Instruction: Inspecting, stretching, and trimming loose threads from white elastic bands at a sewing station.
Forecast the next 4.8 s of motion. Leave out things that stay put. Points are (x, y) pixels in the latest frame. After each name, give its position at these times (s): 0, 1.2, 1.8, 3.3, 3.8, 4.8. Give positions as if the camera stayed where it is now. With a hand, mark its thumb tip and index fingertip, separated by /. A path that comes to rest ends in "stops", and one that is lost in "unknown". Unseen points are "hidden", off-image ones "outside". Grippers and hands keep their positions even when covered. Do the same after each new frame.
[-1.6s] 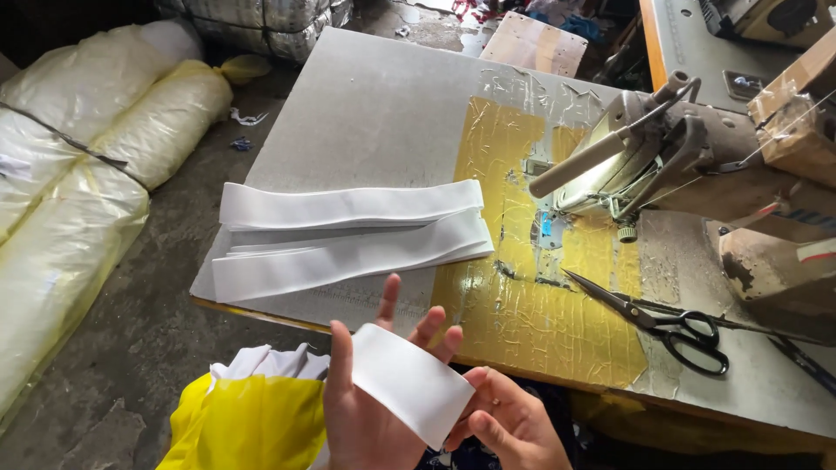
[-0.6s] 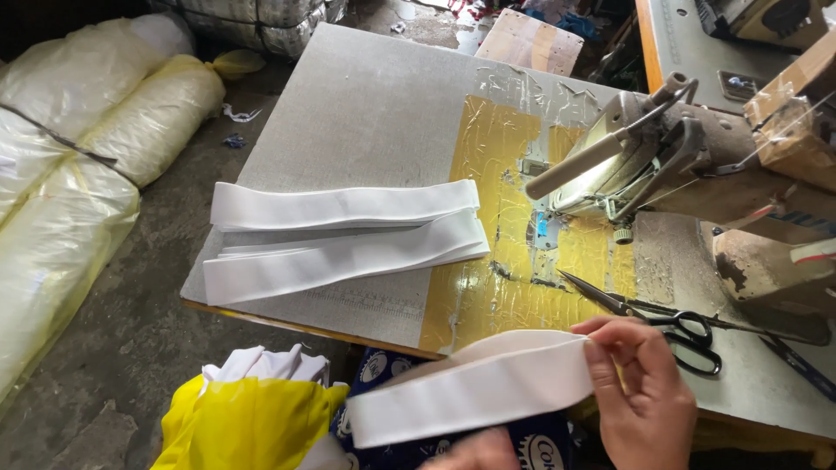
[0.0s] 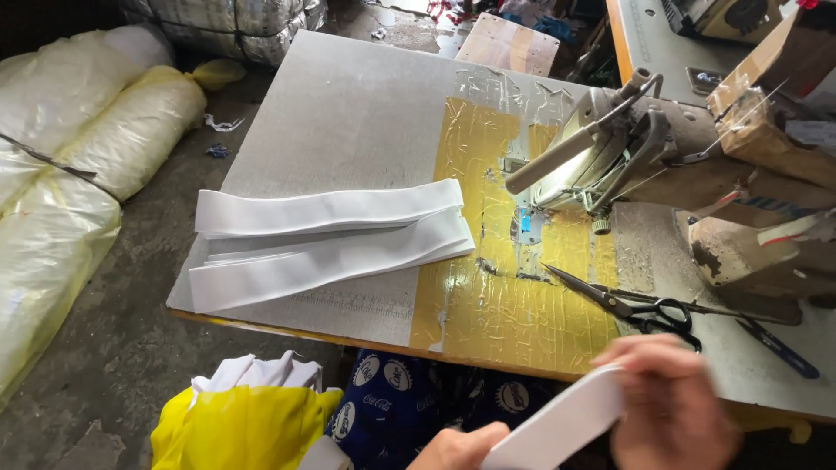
white elastic band loop: (559, 424) (457, 435) (421, 389) (449, 444) (477, 314) (456, 352)
large black scissors: (630, 311) (637, 312) (610, 320) (512, 379) (661, 330) (519, 332)
left hand: outside/(508, 460) (433, 409)/(439, 393) (442, 383)/(441, 380) (446, 412)/(418, 432) (476, 397)/(465, 371) (460, 356)/(440, 357)
right hand: (629, 365)/(629, 369) (552, 283)/(571, 264) (538, 312)/(549, 304) (459, 425)/(466, 413) (604, 335)/(605, 325) (472, 359)/(472, 354)

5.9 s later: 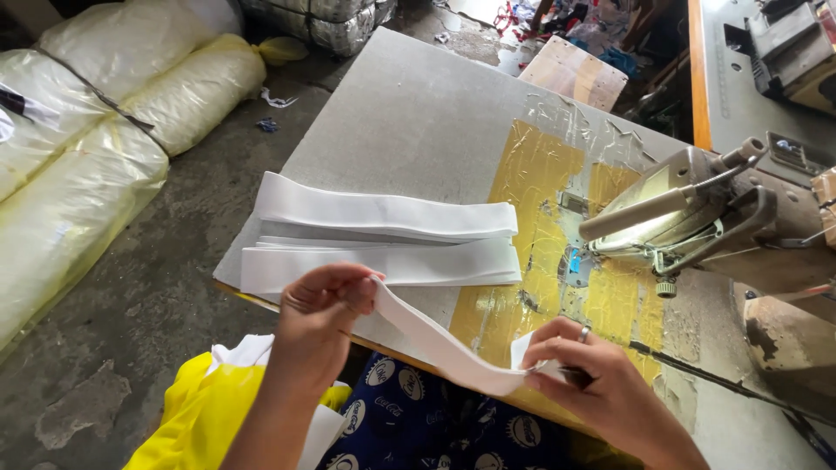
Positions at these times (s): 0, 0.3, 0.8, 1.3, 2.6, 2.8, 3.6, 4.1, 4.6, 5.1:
white elastic band loop: (451, 350) (504, 410) (510, 420) (519, 419) (386, 326) (415, 317) (402, 319) (395, 316) (380, 325) (388, 268)
large black scissors: (575, 377) (542, 360) (589, 390) (607, 400) (606, 425) (611, 401) (554, 381) (537, 377) (547, 359) (574, 313)
left hand: (372, 296)/(368, 277) (474, 356)/(477, 354) (507, 383)/(512, 381) (514, 386)/(518, 383) (187, 231)/(185, 224) (402, 315)/(398, 308) (521, 371)/(529, 367) (509, 368)/(518, 363) (492, 397)/(484, 307) (286, 280)/(286, 239)
right hand: (532, 386)/(523, 368) (545, 370)/(534, 369) (525, 399)/(519, 387) (528, 401)/(531, 386) (559, 409)/(538, 410) (525, 388)/(515, 387) (535, 382)/(514, 389) (527, 377)/(519, 401) (495, 358)/(509, 372) (493, 261)/(510, 262)

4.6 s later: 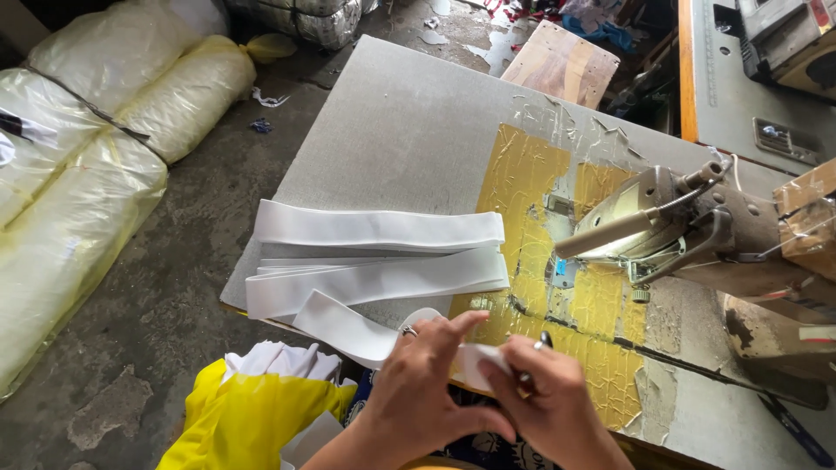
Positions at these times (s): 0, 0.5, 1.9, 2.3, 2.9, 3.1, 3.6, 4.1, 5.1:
white elastic band loop: (379, 339) (387, 275) hidden hidden hidden hidden hidden hidden hidden
white elastic band loop: (311, 441) (311, 441) (460, 372) (514, 381) (504, 346) (453, 321) (503, 385) (464, 390) (483, 398)
large black scissors: (533, 366) (566, 310) (593, 374) (608, 398) (667, 372) (637, 361) (607, 350) (552, 370) (534, 384)
left hand: (483, 402)/(475, 318) (291, 290)/(289, 252) (520, 397)/(532, 359) (547, 416)/(540, 346) (374, 377)/(351, 375) (267, 322)/(261, 312) (367, 467)/(393, 462) (490, 370)/(490, 369) (492, 365)/(461, 378)
right hand: (486, 366)/(499, 378) (488, 262)/(504, 263) (535, 359)/(537, 352) (537, 368)/(535, 355) (664, 338)/(664, 331) (631, 333)/(630, 327) (651, 337)/(608, 324) (509, 387)/(504, 369) (474, 406)/(498, 390)

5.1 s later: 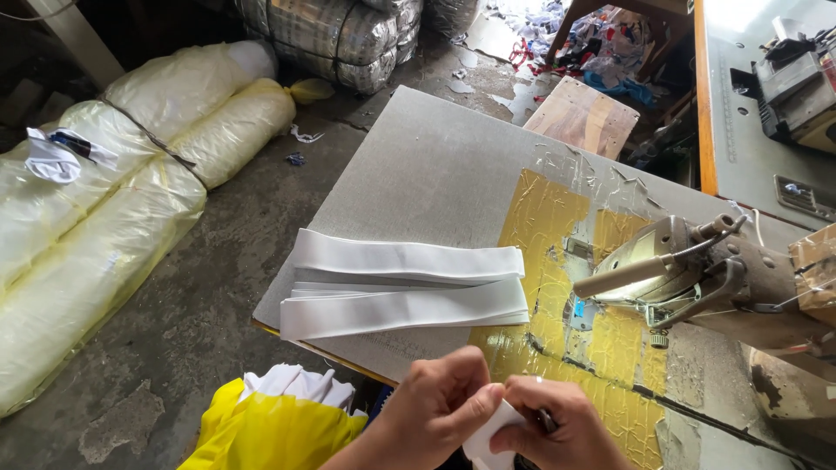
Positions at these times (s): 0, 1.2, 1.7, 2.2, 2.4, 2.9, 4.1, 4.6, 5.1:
white elastic band loop: (494, 437) (473, 376) (502, 416) (518, 428) (478, 395) (499, 391) (533, 409) (384, 365) (440, 303)
large black scissors: (546, 420) (548, 380) (572, 417) (635, 426) (638, 433) (592, 408) (566, 441) (593, 441) (597, 436)
left hand: (504, 395)/(473, 406) (495, 414)/(487, 398) (507, 425)/(496, 421) (471, 424)/(463, 398) (393, 343)/(386, 338) (468, 365)/(470, 356) (498, 444)/(507, 439) unknown
right hand: (485, 438)/(509, 424) (511, 385)/(506, 385) (520, 433)/(520, 427) (568, 433)/(568, 435) (566, 431)/(569, 430) (608, 382)/(571, 377) (495, 440)/(491, 413) (509, 462)/(498, 454) (504, 407)/(508, 421)

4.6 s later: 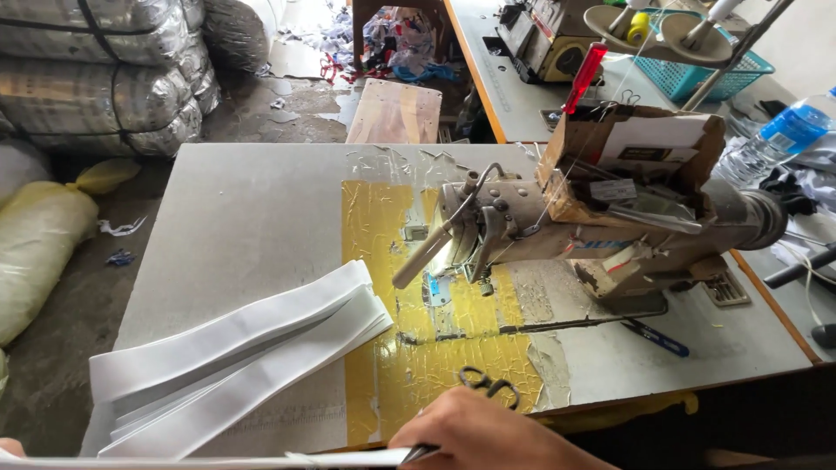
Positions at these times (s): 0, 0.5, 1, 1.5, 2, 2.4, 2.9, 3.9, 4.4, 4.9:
white elastic band loop: (235, 460) (289, 355) (287, 348) (284, 351) (286, 351) (257, 370) (306, 412) hidden hidden hidden
thick stack of white elastic bands: (255, 381) (255, 381) (255, 381) (255, 381) (255, 381) (255, 381) (255, 381) (268, 399) (260, 337) (393, 385)
thin stack of white elastic bands: (232, 332) (232, 332) (232, 332) (232, 332) (232, 332) (232, 332) (232, 332) (232, 332) (260, 330) (393, 384)
large black scissors: (460, 411) (470, 400) (463, 390) (443, 394) (474, 388) (583, 335) (582, 323) stops
right hand: outside (392, 419)/(404, 428) (397, 415)/(394, 407) (414, 412)/(416, 418) (420, 408)/(430, 419) (517, 286)/(522, 292) (434, 378)/(435, 366) (371, 330)/(374, 306) (348, 292)/(362, 260) (452, 342)/(456, 307)

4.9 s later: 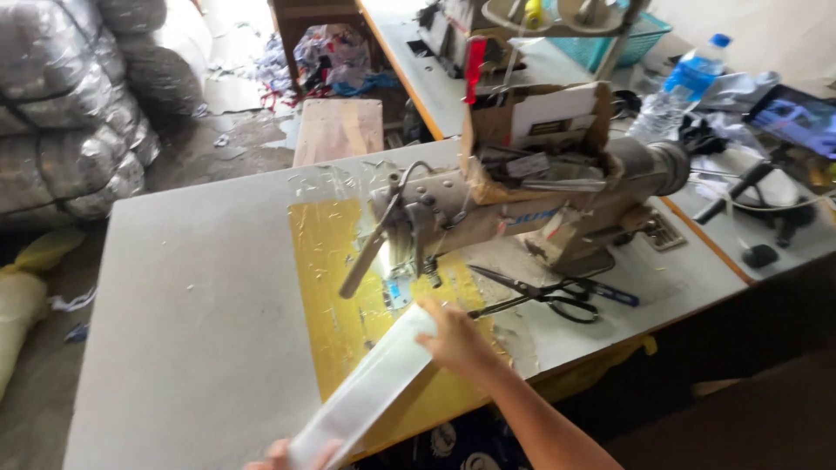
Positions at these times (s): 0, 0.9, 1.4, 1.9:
thick stack of white elastic bands: (368, 389) (475, 289) (502, 306) (528, 303)
thin stack of white elastic bands: (368, 389) (476, 288) (502, 306) (528, 303)
large black scissors: (538, 292) (677, 291) (680, 279) (668, 273)
blue thread snips: (609, 292) (609, 292) (609, 292) (625, 285)
right hand: (419, 337)/(417, 303) (665, 303)/(669, 297) (624, 272)/(632, 253) (624, 295)/(625, 280)

